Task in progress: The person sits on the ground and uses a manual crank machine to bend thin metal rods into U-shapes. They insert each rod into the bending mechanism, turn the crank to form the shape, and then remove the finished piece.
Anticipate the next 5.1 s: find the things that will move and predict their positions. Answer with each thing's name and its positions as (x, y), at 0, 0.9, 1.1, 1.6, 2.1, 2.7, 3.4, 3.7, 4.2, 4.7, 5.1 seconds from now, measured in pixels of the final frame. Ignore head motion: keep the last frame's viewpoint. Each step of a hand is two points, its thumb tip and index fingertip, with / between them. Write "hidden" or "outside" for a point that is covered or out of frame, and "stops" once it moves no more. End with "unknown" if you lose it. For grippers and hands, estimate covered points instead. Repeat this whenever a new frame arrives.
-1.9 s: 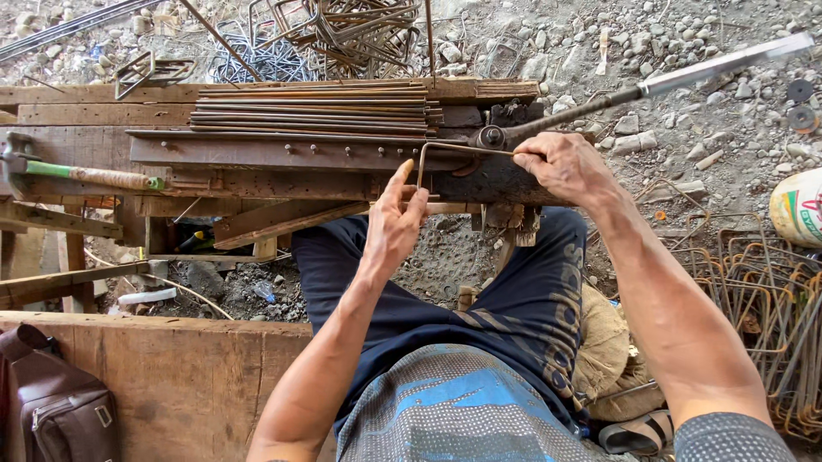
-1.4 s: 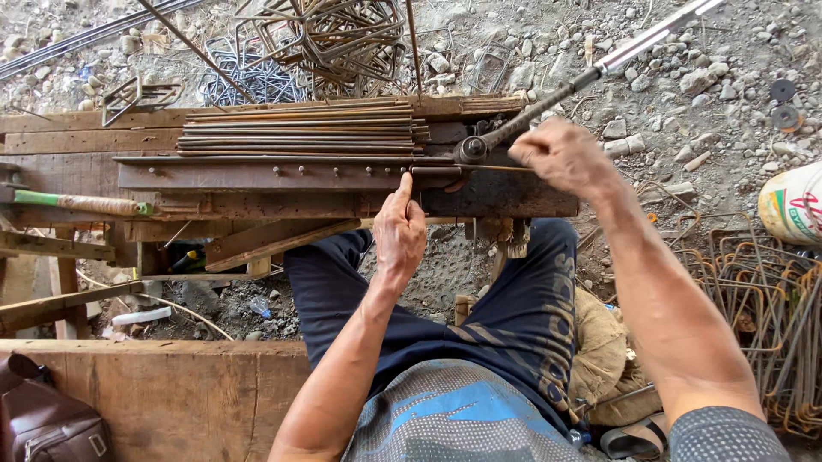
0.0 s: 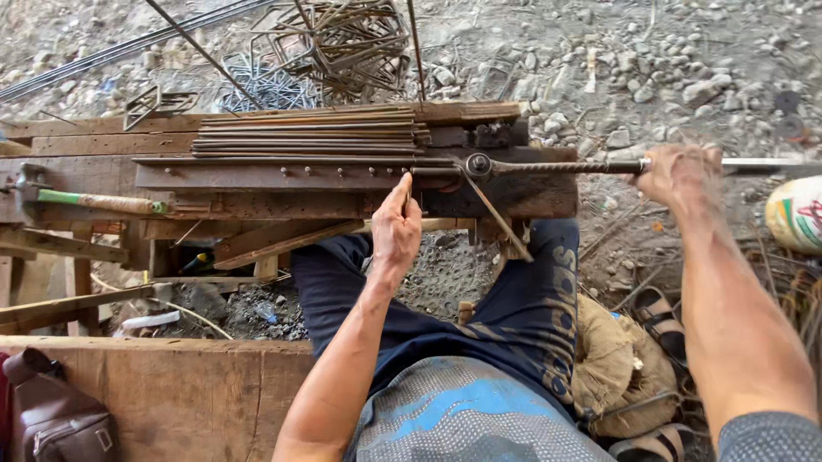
long metal bending lever: (642, 166) (624, 301) (634, 257) (636, 231) (639, 227) (635, 221) (637, 214) (630, 207) (633, 199) (643, 201) (688, 169)
thin steel rod: (460, 171) (462, 180) (462, 176) (464, 172) (461, 178) (462, 169) (459, 169) (453, 108) (425, 158) (427, 165) (431, 169)
left hand: (409, 200)/(406, 175) (452, 258)/(464, 257) (465, 257)/(474, 261) (465, 255)/(476, 258) (470, 263)/(476, 259) (412, 232)/(410, 212) (417, 204)/(424, 198) (415, 99)/(417, 95) (451, 213)/(456, 190) (456, 218)/(458, 195) (452, 223)/(455, 203)
right hand: (610, 169)/(653, 183) (614, 276)/(632, 291) (617, 243)/(641, 251) (621, 233)/(642, 237) (629, 226)/(644, 234) (624, 219)/(646, 222) (623, 217)/(647, 226) (624, 217)/(644, 230) (630, 211)/(644, 223) (635, 214)/(651, 220) (635, 189)/(639, 187)

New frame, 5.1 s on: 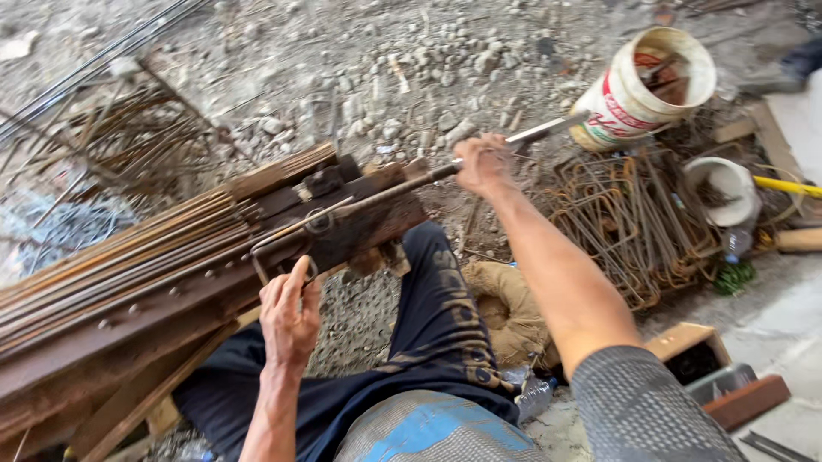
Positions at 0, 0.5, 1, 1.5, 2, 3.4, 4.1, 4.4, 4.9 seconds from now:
long metal bending lever: (460, 164) (432, 131) (413, 109) (396, 100) (403, 102) (480, 221) (474, 218) (471, 214) (470, 211)
thin steel rod: (266, 244) (267, 243) (262, 237) (261, 239) (262, 236) (269, 252) (280, 251) (284, 249) (226, 234)
left hand: (315, 282)/(308, 263) (316, 277)/(315, 258) (316, 274)/(311, 249) (309, 278)/(311, 249) (317, 275)/(311, 250) (327, 272)/(320, 278) (321, 286)/(313, 272) (298, 291)/(293, 282) (271, 266)/(256, 238)
right hand: (460, 172)/(462, 169) (442, 134)/(438, 131) (416, 114)/(428, 113) (401, 113)/(407, 101) (406, 115)/(413, 107) (469, 228)/(488, 231) (475, 227)/(483, 224) (466, 224)/(487, 218) (475, 218)/(477, 215)

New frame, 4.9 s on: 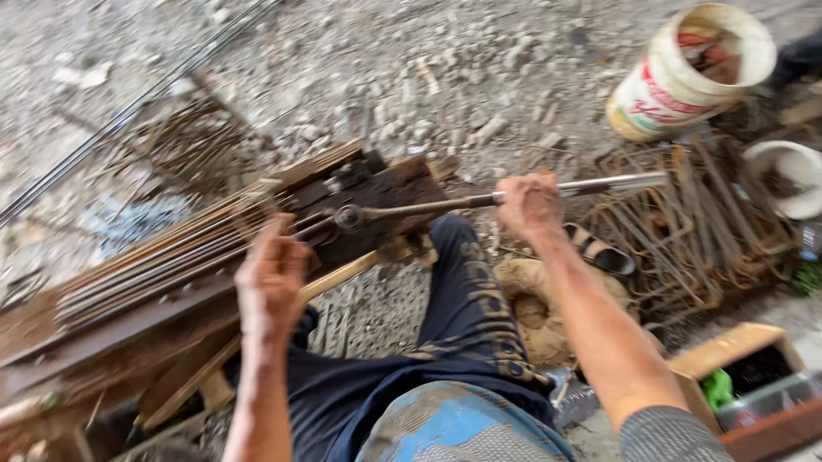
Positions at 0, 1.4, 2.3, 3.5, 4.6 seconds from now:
long metal bending lever: (498, 198) (437, 101) (429, 96) (502, 193) (507, 192)
thin steel rod: (263, 212) (313, 236) stops
left hand: (303, 243)/(289, 216) (346, 258)/(332, 227) (347, 259)/(335, 230) (346, 253)/(336, 225) (341, 241)/(335, 228)
right hand: (504, 204)/(506, 201) (437, 104)/(451, 104) (431, 104)/(441, 100) (488, 201)/(517, 208) (486, 195)/(518, 204)

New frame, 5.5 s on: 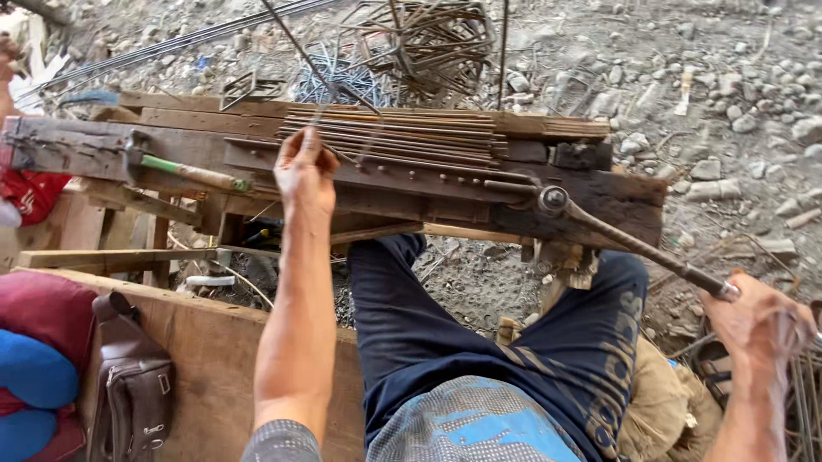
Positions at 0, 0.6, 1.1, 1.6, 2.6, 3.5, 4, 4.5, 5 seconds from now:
long metal bending lever: (726, 291) (735, 299) (731, 299) (727, 298) (748, 224) (707, 125) (700, 115) (713, 125) (713, 121)
thin steel rod: (344, 124) (240, 82) (240, 82) hidden hidden hidden hidden hidden hidden
left hand: (315, 130)/(311, 129) (201, 95)/(200, 109) (246, 113)/(241, 100) (385, 129)/(386, 118) (433, 171)/(435, 165) (446, 175)/(446, 170) (437, 172)/(440, 162) stops
right hand: (700, 279)/(724, 312) (719, 305)/(732, 327) (705, 283)/(728, 322) (702, 285)/(724, 309) (720, 238)/(762, 205) (716, 142)/(715, 116) (693, 131)/(695, 109) (714, 135)/(709, 117) (716, 129)/(716, 125)

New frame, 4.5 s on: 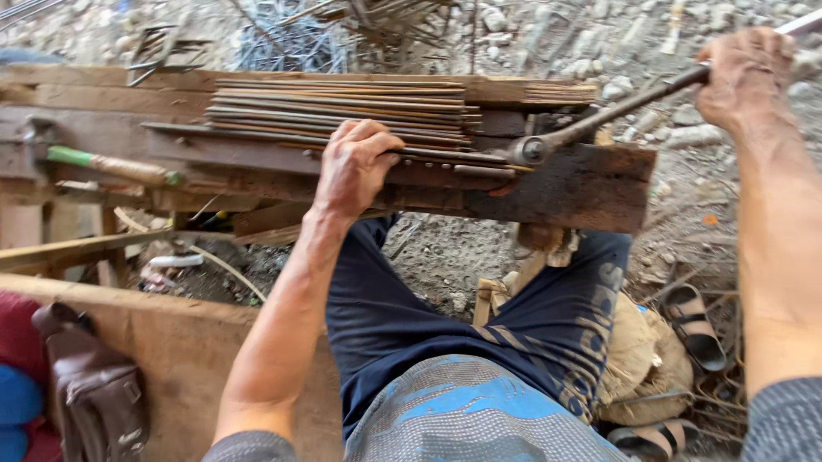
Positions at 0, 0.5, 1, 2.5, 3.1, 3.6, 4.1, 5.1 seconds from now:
long metal bending lever: (705, 72) (704, 68) (714, 74) (719, 222) (707, 70) stops
thin steel rod: (338, 145) (341, 144) (340, 149) (342, 156) (538, 192) (632, 211) (572, 191) (563, 180)
left hand: (400, 156)/(403, 146) (400, 154)/(403, 143) (396, 158)/(402, 146) (392, 156)/(395, 159) (532, 250)/(537, 240) (492, 272)/(499, 258) (399, 224)/(405, 209) (455, 185)/(458, 166)
right hand: (705, 84)/(701, 62) (709, 79)/(709, 74) (701, 95)/(730, 95) (684, 236)/(724, 214) (526, 288)/(514, 269) (658, 264)/(654, 251) (634, 216)/(626, 212) (635, 171)/(639, 173)

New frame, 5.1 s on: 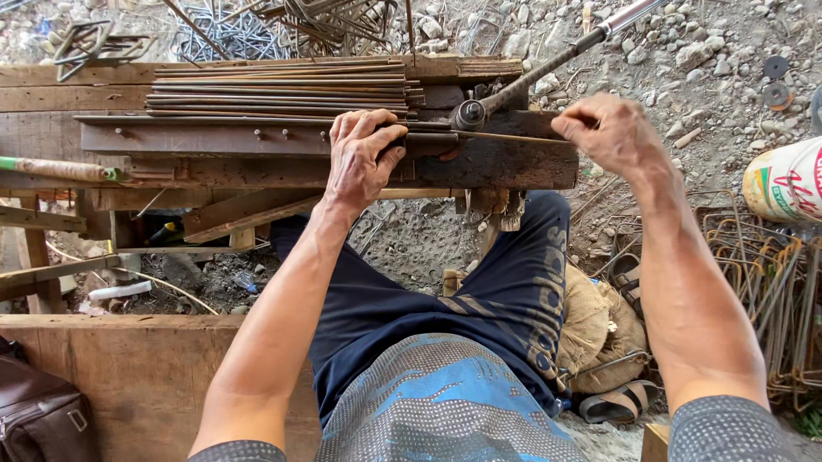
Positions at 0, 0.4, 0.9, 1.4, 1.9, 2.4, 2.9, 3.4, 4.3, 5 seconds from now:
long metal bending lever: (604, 31) (570, 49) (611, 54) (610, 55) (633, 80) (639, 200) (627, 235) (635, 206) (642, 206) (654, 199)
thin steel rod: (501, 137) (503, 135) (514, 133) (510, 138) (481, 148) (465, 202) (450, 213) (454, 205) (429, 191) (432, 177)
left hand: (405, 151)/(405, 132) (404, 147)/(404, 130) (403, 143)/(403, 128) (401, 146)/(402, 130) (399, 153)/(401, 137) (466, 256)/(472, 237) (450, 280)/(455, 279) (458, 276)/(461, 274) (423, 255)/(436, 245) (467, 293)/(465, 277)
right hand: (559, 124)/(564, 127) (581, 69)/(563, 49) (602, 68)/(621, 68) (596, 79)/(619, 69) (604, 99)/(643, 103) (611, 199)/(648, 214) (599, 232)/(628, 246) (603, 204)/(632, 207) (622, 202)/(636, 215) (481, 238)/(476, 228)

